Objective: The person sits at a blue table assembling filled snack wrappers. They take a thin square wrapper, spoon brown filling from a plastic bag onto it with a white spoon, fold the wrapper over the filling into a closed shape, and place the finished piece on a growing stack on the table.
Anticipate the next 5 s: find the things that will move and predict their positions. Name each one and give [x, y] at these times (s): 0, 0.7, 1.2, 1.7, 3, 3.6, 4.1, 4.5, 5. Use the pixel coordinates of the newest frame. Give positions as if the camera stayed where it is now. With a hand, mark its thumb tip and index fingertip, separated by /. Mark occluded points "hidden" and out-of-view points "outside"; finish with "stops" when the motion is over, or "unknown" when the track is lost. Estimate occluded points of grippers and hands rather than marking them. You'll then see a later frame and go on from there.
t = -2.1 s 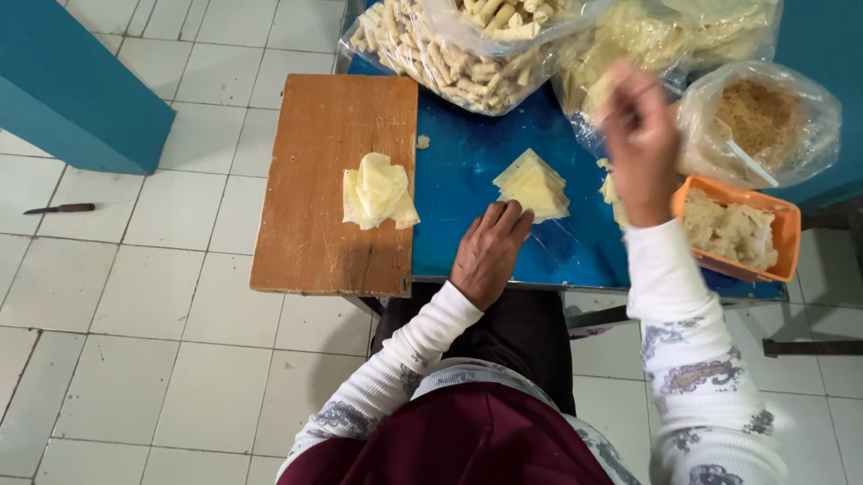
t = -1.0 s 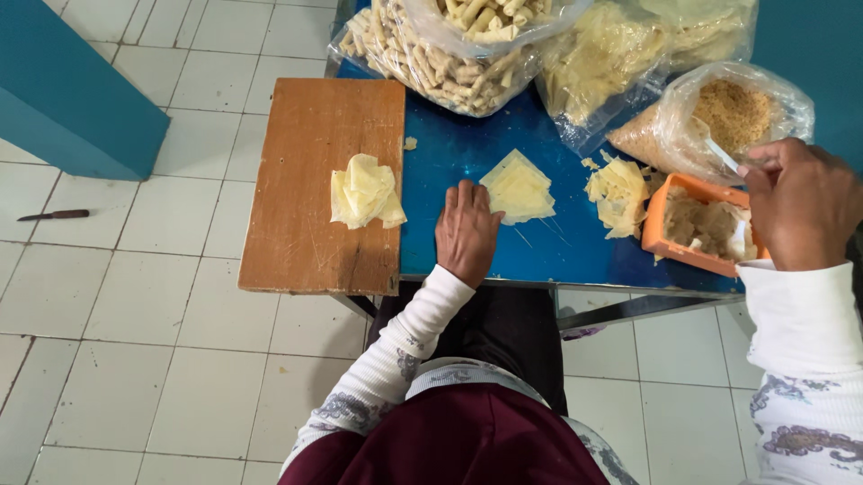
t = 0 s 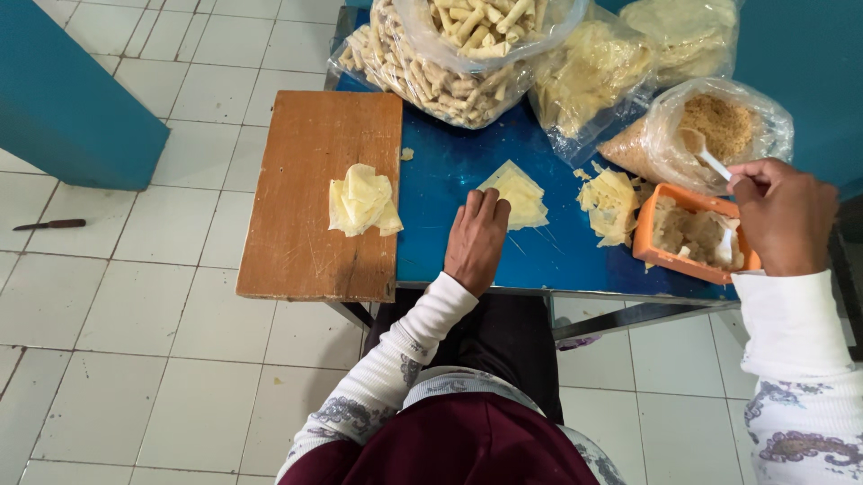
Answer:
white plastic spoon: [707, 155] [665, 154] [542, 214] [537, 209] [711, 164] stops
left hand: [493, 223]/[499, 214] [494, 220]/[490, 199] [495, 213]/[486, 186] [498, 210]/[492, 180] [510, 227]/[509, 198] [514, 235]/[510, 201] [507, 212]/[510, 203] [508, 205]/[508, 203] [514, 204]/[511, 199]
right hand: [742, 175]/[733, 171] [703, 176]/[690, 165] [578, 220]/[572, 214] [578, 203]/[573, 202] [591, 201]/[595, 193] [539, 218]/[534, 209] [526, 200]/[529, 193] [524, 211]/[519, 202] [517, 206]/[519, 199]

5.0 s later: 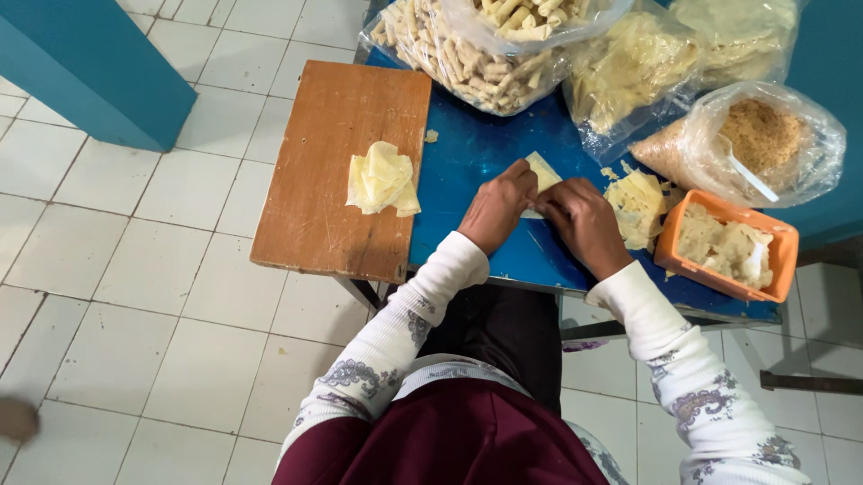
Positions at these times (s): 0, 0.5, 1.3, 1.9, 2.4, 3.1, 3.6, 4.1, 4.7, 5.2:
white plastic spoon: [747, 172] [747, 172] [747, 172] [747, 172] [747, 172] [747, 172] [747, 172] [747, 172] [747, 172] [768, 149]
knife with wooden handle: hidden hidden hidden hidden hidden hidden hidden [272, 88] [342, 86] [343, 89]
thin yellow wrapper: [539, 183] [537, 185] [535, 176] [565, 152] hidden hidden hidden hidden hidden hidden
left hand: [534, 199]/[531, 193] [519, 191]/[524, 182] [287, 360]/[298, 364] [253, 425]/[259, 432] [253, 454]/[258, 461] [251, 421]/[254, 432] [249, 389]/[235, 407] [415, 125]/[380, 85] [469, 140]/[457, 85] [521, 187]/[495, 155]
right hand: [536, 201]/[540, 193] [543, 203]/[540, 194] [542, 183]/[536, 141] [572, 151]/[574, 122] outside [580, 113]/[587, 85] [600, 135]/[609, 107] [590, 155]/[590, 132] [774, 148]/[762, 143] [778, 156]/[771, 156]

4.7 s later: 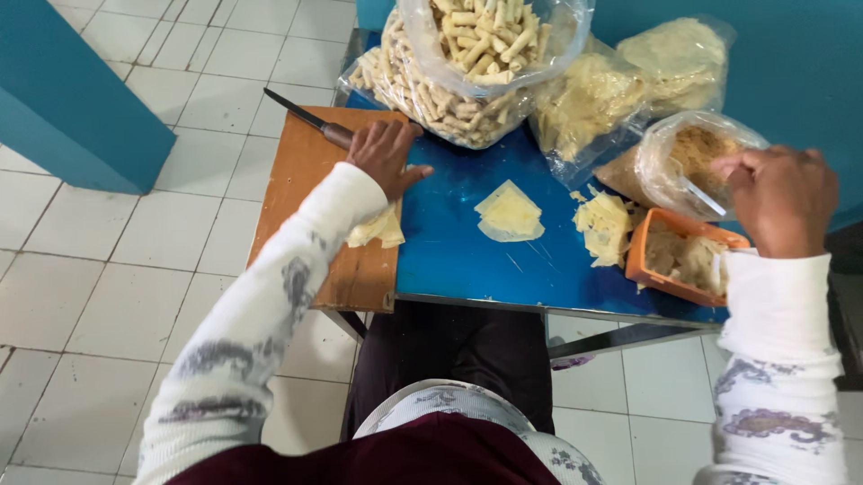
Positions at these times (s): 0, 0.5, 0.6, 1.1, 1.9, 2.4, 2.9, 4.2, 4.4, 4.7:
white plastic spoon: [701, 195] [715, 168] [706, 176] [711, 172] [701, 186] [644, 211] [520, 269] [685, 214] [713, 172] [709, 198]
thin yellow wrapper: [510, 213] [510, 213] [510, 213] [510, 213] [541, 219] [502, 256] stops
left hand: [447, 171]/[432, 121] [499, 212]/[472, 183] [498, 203]/[468, 179] [499, 199]/[486, 177] [549, 200]/[533, 170] [483, 260]/[474, 216] [482, 271]/[477, 235] [489, 279]/[487, 239] [491, 288]/[490, 243] [487, 298]/[493, 251]
right hand: [723, 166]/[712, 162] [727, 173]/[721, 173] [717, 171]/[711, 175] [727, 172]/[727, 173] [723, 181]/[721, 182] [667, 223]/[663, 217] [548, 277]/[548, 277] [714, 242]/[711, 238] [756, 195]/[747, 183] [573, 269]/[572, 259]

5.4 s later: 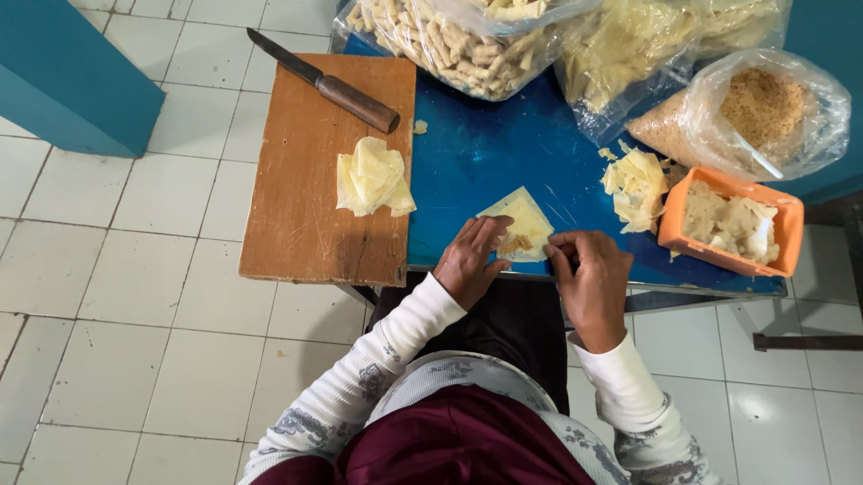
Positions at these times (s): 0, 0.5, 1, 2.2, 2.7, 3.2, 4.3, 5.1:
white plastic spoon: [755, 155] [755, 155] [755, 155] [755, 155] [755, 155] [755, 155] [755, 155] [751, 136]
thin yellow wrapper: [519, 226] [517, 225] [519, 227] [523, 221] [518, 215] [522, 204] hidden hidden
left hand: [507, 266]/[510, 221] [508, 266]/[510, 227] [511, 252]/[512, 238] [513, 222]/[508, 223] [497, 247]/[508, 230] [510, 260]/[512, 234] [499, 237]/[497, 228] [499, 230]/[495, 224]
right hand: [548, 245]/[555, 243] [540, 252]/[535, 238] [533, 239]/[537, 238] [524, 237]/[526, 230] [536, 245]/[527, 218] [540, 208]/[523, 172] [789, 144]/[790, 141] [778, 162]/[777, 153]

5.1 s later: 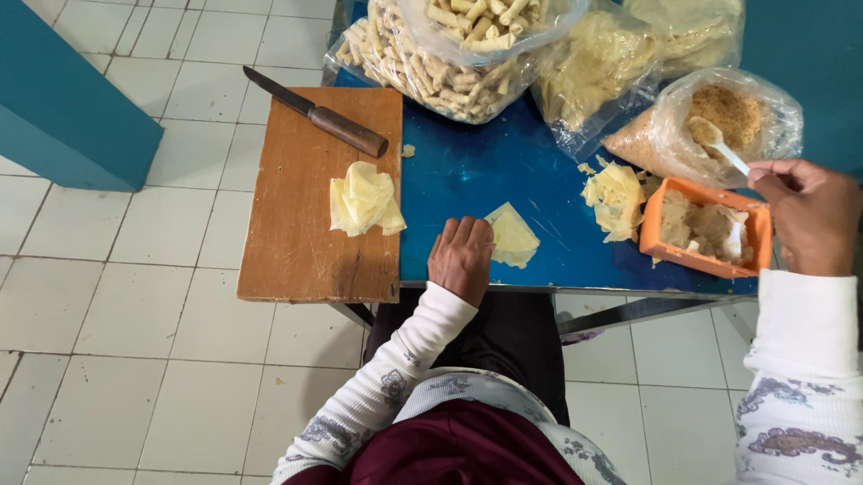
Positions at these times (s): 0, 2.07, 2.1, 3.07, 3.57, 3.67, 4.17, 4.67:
left hand: [490, 245]/[486, 240] [496, 247]/[498, 224] [496, 246]/[498, 224] [502, 252]/[501, 240] [501, 240]/[501, 235] [504, 251]/[501, 237] [504, 235]/[503, 230] [503, 237]/[501, 227]
right hand: [751, 169]/[750, 162] [591, 217]/[585, 212] [575, 233]/[569, 227] [519, 247]/[525, 242] [515, 244]/[514, 236] [512, 248]/[514, 237] [512, 240]/[515, 232] [514, 237]/[516, 229]

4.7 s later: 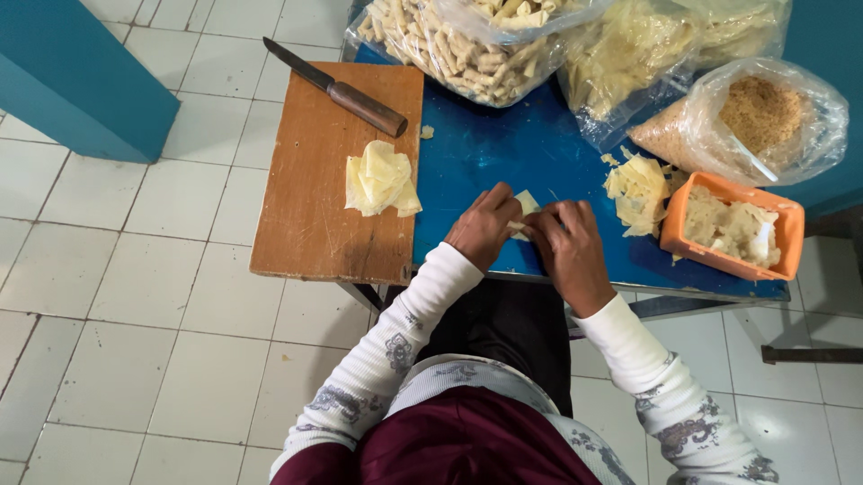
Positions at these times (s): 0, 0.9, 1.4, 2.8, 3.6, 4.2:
white plastic spoon: [752, 158] [752, 158] [752, 158] [758, 129] [745, 144] [539, 244]
thin yellow wrapper: [523, 213] [527, 198] [532, 186] hidden hidden hidden
thin yellow wrapper: hidden [529, 221] [529, 221] [525, 233] stops
left hand: [516, 227]/[515, 217] [508, 236]/[510, 209] [508, 235]/[506, 215] [504, 225]/[503, 211] [489, 238]/[487, 201] [491, 233]/[496, 197]
right hand: [528, 227]/[531, 219] [557, 206]/[526, 171] [541, 186]/[540, 147] [792, 160]/[783, 159] [781, 186]/[780, 176] [578, 265]/[577, 255]

